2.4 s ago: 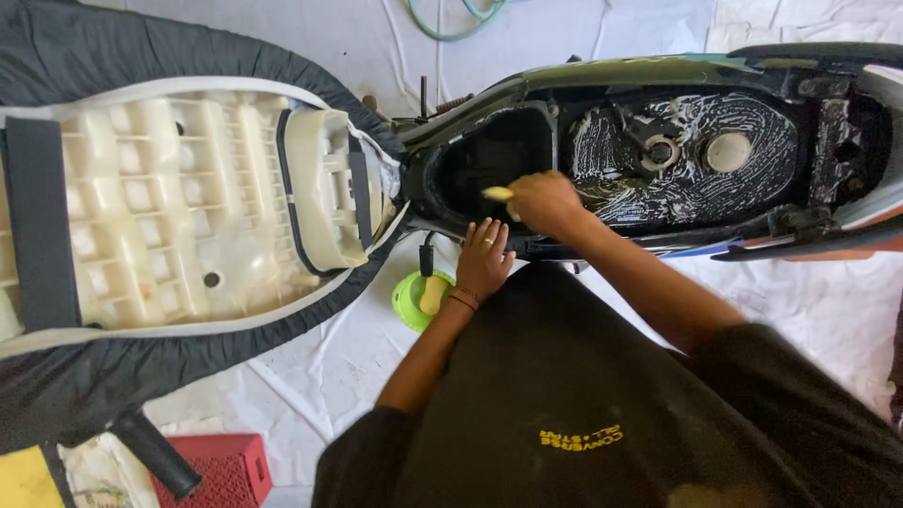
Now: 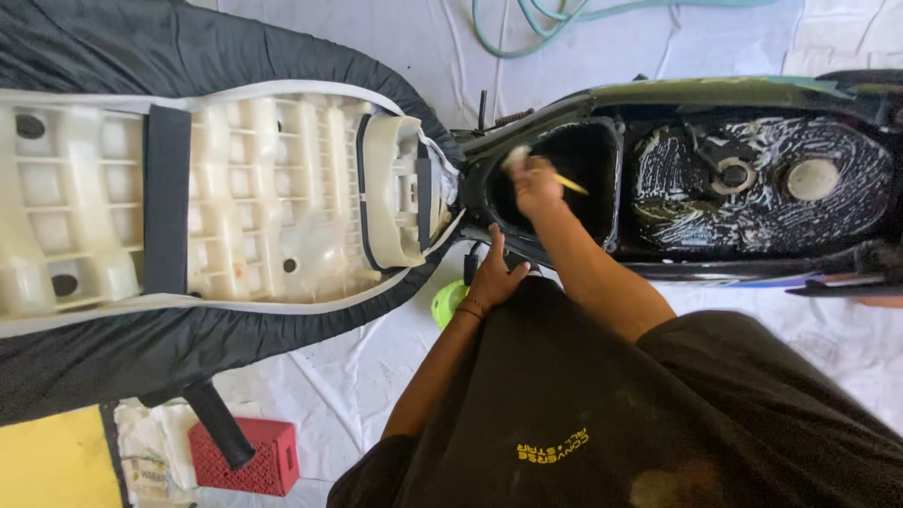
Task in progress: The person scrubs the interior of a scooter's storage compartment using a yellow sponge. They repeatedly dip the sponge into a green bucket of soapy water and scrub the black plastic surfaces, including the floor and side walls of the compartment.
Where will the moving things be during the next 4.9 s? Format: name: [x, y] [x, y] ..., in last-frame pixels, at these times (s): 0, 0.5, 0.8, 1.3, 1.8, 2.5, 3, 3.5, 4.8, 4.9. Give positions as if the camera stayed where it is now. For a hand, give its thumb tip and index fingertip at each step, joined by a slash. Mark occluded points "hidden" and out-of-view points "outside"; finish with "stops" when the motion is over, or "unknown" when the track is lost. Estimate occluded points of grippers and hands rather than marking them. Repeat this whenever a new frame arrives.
yellow-handled scrub brush: [547, 174] [579, 174] [575, 173] [522, 178] [530, 162] [524, 180] [543, 196] [527, 179] [535, 174] [530, 200]
left hand: [530, 267]/[497, 225] [523, 264]/[492, 222] [523, 265]/[492, 222] [539, 267]/[545, 229] [540, 274]/[545, 238] [538, 276]/[543, 243] [512, 250]/[488, 215] [508, 257]/[482, 222] [519, 273]/[524, 233] [520, 273]/[523, 234]
right hand: [539, 157]/[538, 163] [566, 146]/[556, 142] [564, 146]/[558, 140] [524, 162]/[525, 160] [548, 153]/[550, 161] [549, 181]/[554, 183] [557, 225]/[561, 222] [492, 182]/[501, 178] [561, 167]/[566, 172] [567, 215]/[563, 212]

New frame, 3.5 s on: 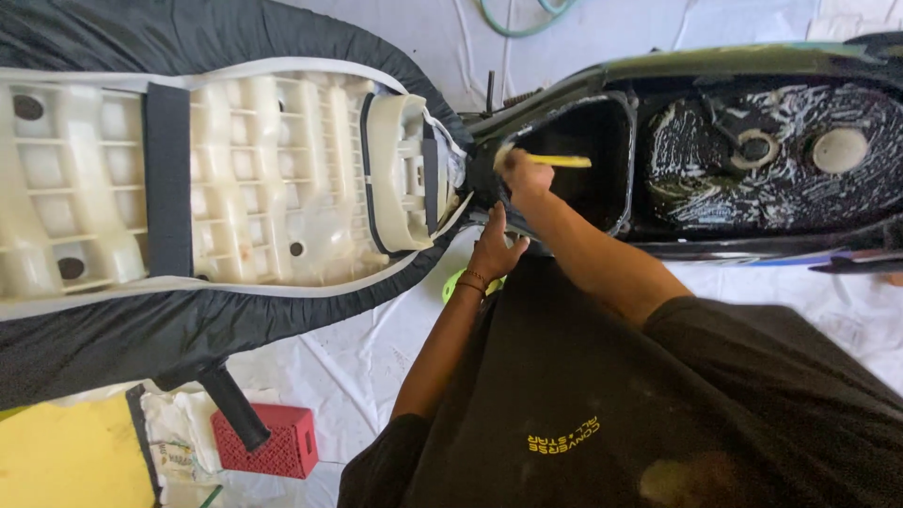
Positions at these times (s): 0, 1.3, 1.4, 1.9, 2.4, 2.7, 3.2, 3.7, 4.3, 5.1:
yellow-handled scrub brush: [545, 161] [553, 155] [549, 181] [559, 152] [579, 157] [519, 147] [643, 126] [631, 121] [665, 133] [629, 202]
left hand: [529, 239]/[501, 205] [540, 256]/[545, 214] [541, 255]/[543, 216] [534, 256]/[532, 223] [534, 259]/[530, 225] [544, 245]/[534, 218] [603, 256]/[611, 228] [621, 262]/[637, 225] [645, 264]/[655, 225] [660, 237]/[625, 202]
right hand: [509, 164]/[517, 161] [581, 146]/[586, 151] [588, 196]/[583, 193] [529, 140]/[528, 146] [558, 118]/[558, 126] [526, 142]/[526, 136] [656, 135]/[659, 136] [640, 142]/[646, 139] [669, 144]/[668, 134] [637, 204]/[639, 190]

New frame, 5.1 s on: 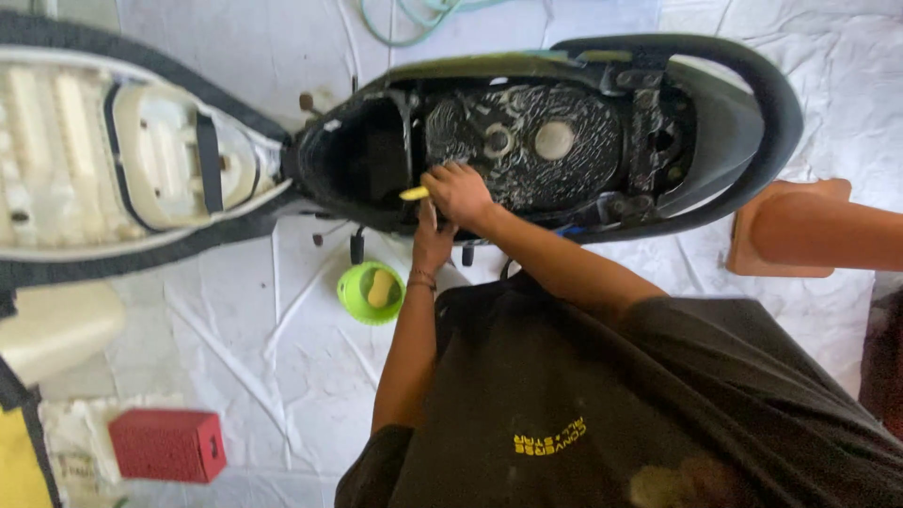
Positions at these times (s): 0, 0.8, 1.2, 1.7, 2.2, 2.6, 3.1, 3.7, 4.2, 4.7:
yellow-handled scrub brush: [422, 193] [465, 217] [498, 176] [578, 153] [554, 153] [481, 88] [553, 145] [420, 94] [452, 131] [489, 171]
left hand: [457, 225]/[429, 194] [416, 234]/[413, 193] [447, 241]/[447, 197] [487, 228]/[484, 187] [511, 215]/[511, 176] [514, 212]/[514, 173] [516, 211]/[510, 177] [504, 216]/[499, 188] [481, 223]/[480, 186] [471, 232]/[473, 193]
right hand: [431, 195]/[430, 182] [465, 212]/[462, 206] [501, 185]/[505, 189] [569, 165]/[573, 164] [551, 149]/[549, 152] [496, 93]/[503, 93] [539, 152]/[553, 153] [422, 96]/[429, 91] [468, 126]/[477, 119] [521, 184]/[522, 192]

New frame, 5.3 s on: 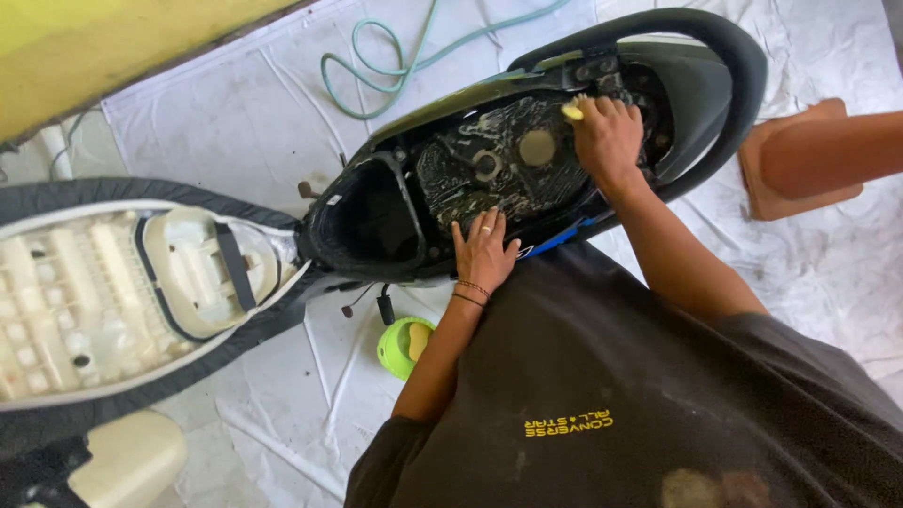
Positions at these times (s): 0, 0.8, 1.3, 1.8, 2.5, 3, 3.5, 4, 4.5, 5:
yellow-handled scrub brush: [574, 111] [436, 198] [422, 139] [448, 156] [433, 144] [462, 198] [471, 237] [589, 159] [572, 105] [499, 98]
left hand: [518, 242]/[502, 215] [472, 255]/[459, 218] [468, 256]/[460, 220] [467, 255]/[460, 219] [480, 260]/[465, 221] [476, 260]/[462, 223] [478, 260]/[459, 219] [545, 241]/[536, 198] [586, 210]/[575, 168] [607, 175]/[581, 142]
right hand: [567, 114]/[581, 108] [445, 193]/[444, 190] [444, 154]/[447, 150] [452, 157]/[456, 152] [441, 151]/[444, 146] [467, 205]/[471, 200] [478, 237]/[475, 228] [581, 163]/[593, 162] [565, 118]/[573, 107] [506, 93]/[507, 88]

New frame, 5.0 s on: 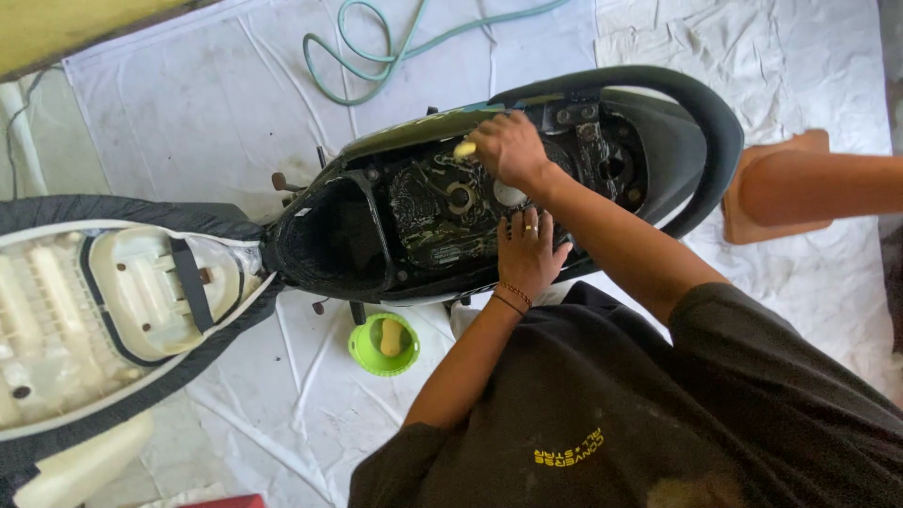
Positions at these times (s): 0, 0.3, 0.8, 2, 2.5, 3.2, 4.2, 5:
yellow-handled scrub brush: [470, 148] [487, 148] [489, 149] [532, 214] [485, 133] [551, 190] [515, 259] [468, 178]
left hand: [570, 242]/[547, 208] [564, 242]/[541, 210] [555, 248]/[537, 213] [533, 251]/[514, 222] [506, 255]/[479, 231] [491, 269]/[471, 236] [464, 283]/[447, 245] [467, 275]/[447, 238]
right hand: [477, 145]/[479, 139] [494, 159]/[498, 151] [494, 149]/[498, 143] [542, 205]/[536, 203] [491, 147]/[495, 137] [555, 202]/[562, 210] [505, 264]/[512, 258] [477, 200]/[481, 196]

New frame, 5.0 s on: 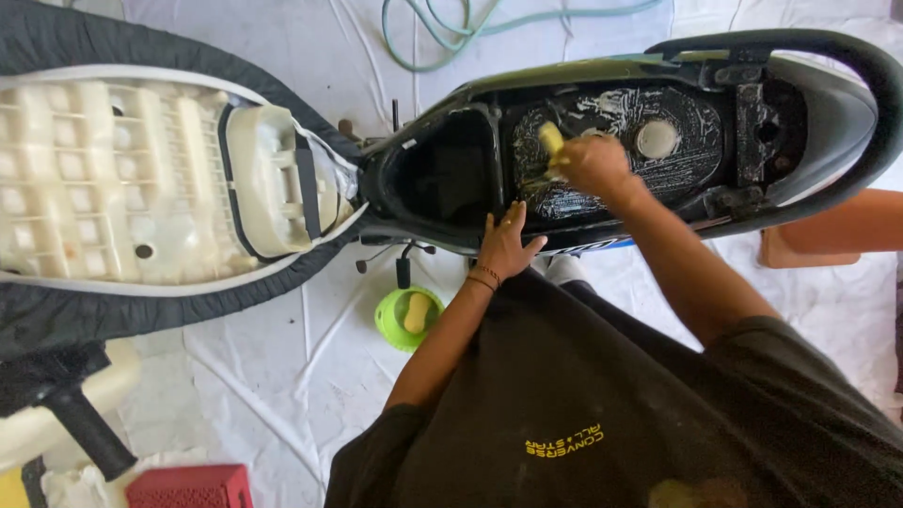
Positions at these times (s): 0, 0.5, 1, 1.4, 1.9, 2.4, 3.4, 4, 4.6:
yellow-handled scrub brush: [555, 144] [497, 136] [484, 78] [478, 99] [534, 139] [495, 172] [576, 230] [614, 202] [669, 117]
left hand: [546, 236]/[524, 201] [557, 214]/[526, 188] [541, 202]/[521, 172] [543, 201]/[519, 173] [542, 230]/[530, 189] [518, 231]/[509, 196] [506, 235]/[530, 204] [570, 241]/[586, 205] [615, 213]/[632, 178]
right hand: [559, 167]/[564, 163] [524, 139]/[527, 139] [521, 91]/[515, 88] [499, 115]/[501, 111] [543, 142]/[543, 145] [512, 178]/[520, 180] [576, 231]/[570, 223] [635, 202]/[638, 205] [665, 127]/[673, 120]

